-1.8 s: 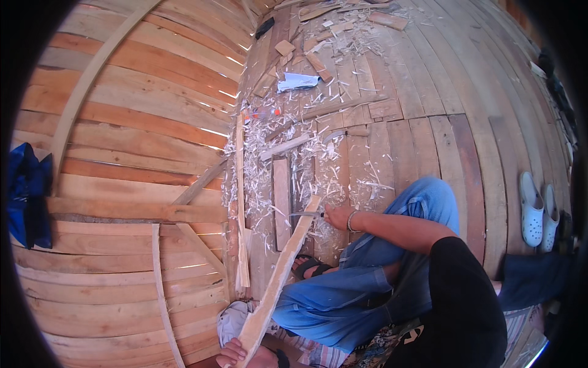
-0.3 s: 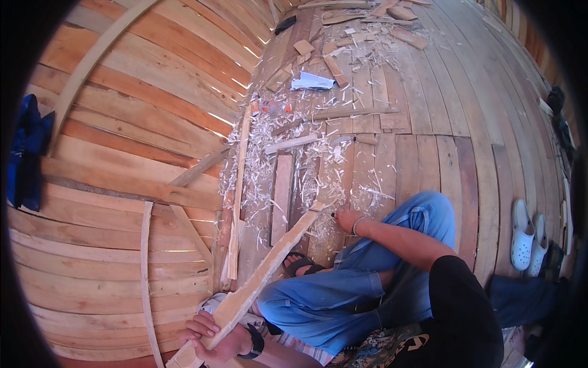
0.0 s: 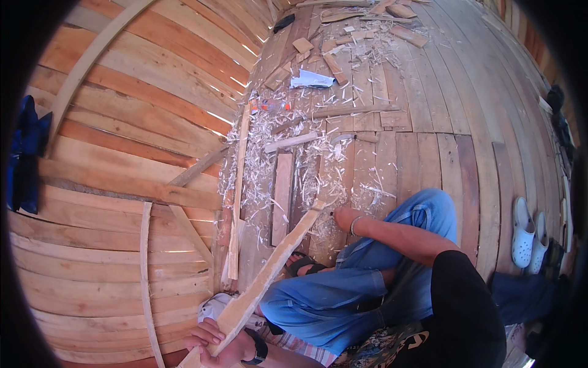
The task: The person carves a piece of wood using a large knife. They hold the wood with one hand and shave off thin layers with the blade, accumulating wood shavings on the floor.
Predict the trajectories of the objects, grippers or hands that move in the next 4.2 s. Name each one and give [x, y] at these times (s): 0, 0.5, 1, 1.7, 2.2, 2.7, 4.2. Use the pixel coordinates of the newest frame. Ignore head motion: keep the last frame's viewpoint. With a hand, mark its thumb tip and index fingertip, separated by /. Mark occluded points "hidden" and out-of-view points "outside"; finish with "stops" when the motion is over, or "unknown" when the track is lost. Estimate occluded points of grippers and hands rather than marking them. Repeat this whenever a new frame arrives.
long tapered wooden slat: [259, 282] [257, 285] [260, 284] [264, 283] [264, 279] [253, 281] [245, 276]
large metal knife: [325, 211] [313, 216] [312, 216] [319, 215] [321, 213] [318, 212] [324, 211]
left hand: [198, 349]/[207, 347] [196, 349]/[204, 348] [199, 350]/[207, 348] [204, 353]/[211, 353] [199, 348]/[206, 347] [191, 343]/[199, 343] [181, 322]/[184, 320]

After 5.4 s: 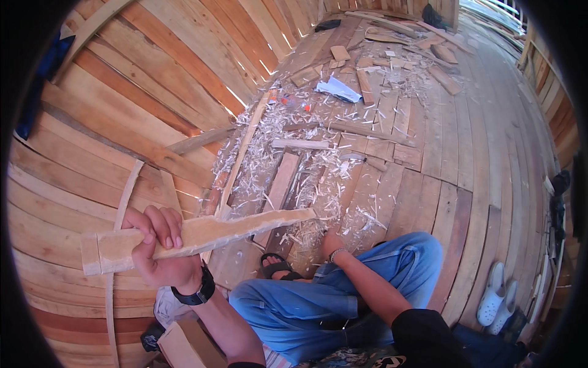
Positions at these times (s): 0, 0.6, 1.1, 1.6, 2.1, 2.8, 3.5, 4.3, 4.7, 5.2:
long tapered wooden slat: [221, 232] [249, 291] [247, 301] [247, 298] [239, 299] [241, 297] [238, 297] [234, 299] stops
large metal knife: [321, 224] [302, 231] [297, 239] [291, 243] [283, 247] [290, 240] [300, 235] [293, 240] [302, 232] [299, 235]
left hand: [147, 235]/[150, 237] [177, 366]/[184, 358] outside outside outside outside outside/[173, 367] outside outside/[173, 366] outside/[175, 367]
right hand: [321, 237]/[327, 233] [306, 242]/[312, 242] [302, 246]/[310, 246] [302, 255]/[307, 251] [299, 251]/[306, 252] [301, 248]/[309, 247] [304, 244]/[313, 244] [300, 246]/[307, 245] [307, 240]/[315, 240] [305, 243]/[310, 244]

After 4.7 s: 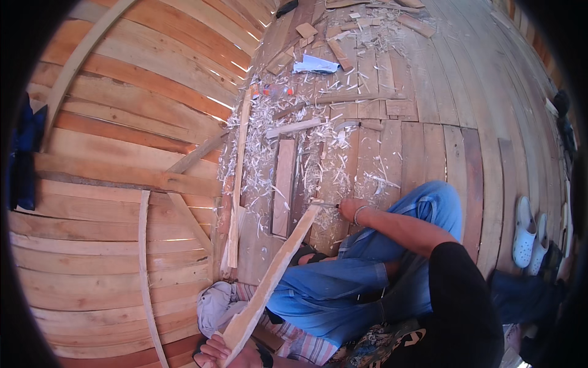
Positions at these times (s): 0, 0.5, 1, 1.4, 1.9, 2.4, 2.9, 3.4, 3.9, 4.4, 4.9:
large metal knife: [329, 205] [327, 209] [322, 210] [328, 204] [322, 207] [315, 216] [314, 217] [321, 212] [322, 209] [325, 205] [318, 209]
right hand: [336, 213]/[344, 210] [335, 216]/[340, 216] [333, 219]/[335, 215] [336, 212]/[337, 208] [333, 216]/[335, 213] [331, 222]/[333, 218] [333, 218]/[337, 214] [334, 214]/[336, 211] [332, 216]/[334, 213] [337, 212]/[338, 208] [331, 217]/[333, 214]

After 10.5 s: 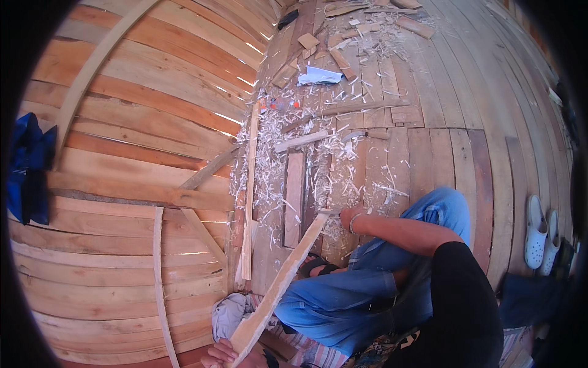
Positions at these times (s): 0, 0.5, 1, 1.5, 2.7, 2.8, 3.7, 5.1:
long tapered wooden slat: [273, 294] [271, 294] [273, 294] [273, 296] [216, 327] [202, 318] [220, 319] [274, 308]
large metal knife: [332, 214] [332, 217] [326, 219] [322, 227] [333, 220] [338, 214] [331, 225] [320, 238]
left hand: [215, 367]/[220, 365] [210, 362]/[216, 359] [215, 367]/[220, 362] [216, 367]/[220, 362] [201, 340]/[204, 339] [188, 322]/[191, 322] [198, 354]/[209, 343] outside
right hand: [344, 219]/[346, 215] [348, 226]/[349, 223] [346, 225]/[346, 219] [344, 231]/[344, 226] [342, 229]/[347, 224] [347, 228]/[351, 223] [338, 234]/[345, 231] [335, 240]/[344, 237]

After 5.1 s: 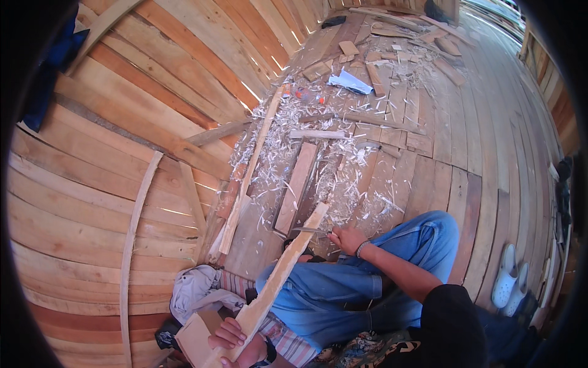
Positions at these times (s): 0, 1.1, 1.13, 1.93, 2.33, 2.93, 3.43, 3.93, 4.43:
long tapered wooden slat: [273, 284] [277, 279] [279, 278] [284, 277] [280, 282] [272, 275] [266, 271] [266, 277] [260, 278]
large metal knife: [315, 231] [313, 234] [314, 235] [323, 222] [312, 231] [319, 223] [323, 217] stops
left hand: [224, 360]/[232, 348] [221, 361]/[230, 348] [222, 360]/[231, 347] [227, 363]/[237, 351] [226, 361]/[236, 349] [206, 350]/[219, 342] [196, 338]/[210, 333] [191, 343]/[206, 339] [188, 338]/[203, 334]
right hand: [330, 236]/[337, 236] [325, 240]/[333, 241] [331, 235]/[339, 237] [330, 233]/[338, 236] [330, 230]/[338, 233] [330, 229]/[338, 231] [330, 223]/[338, 227] [331, 229]/[340, 233] [329, 230]/[337, 231]

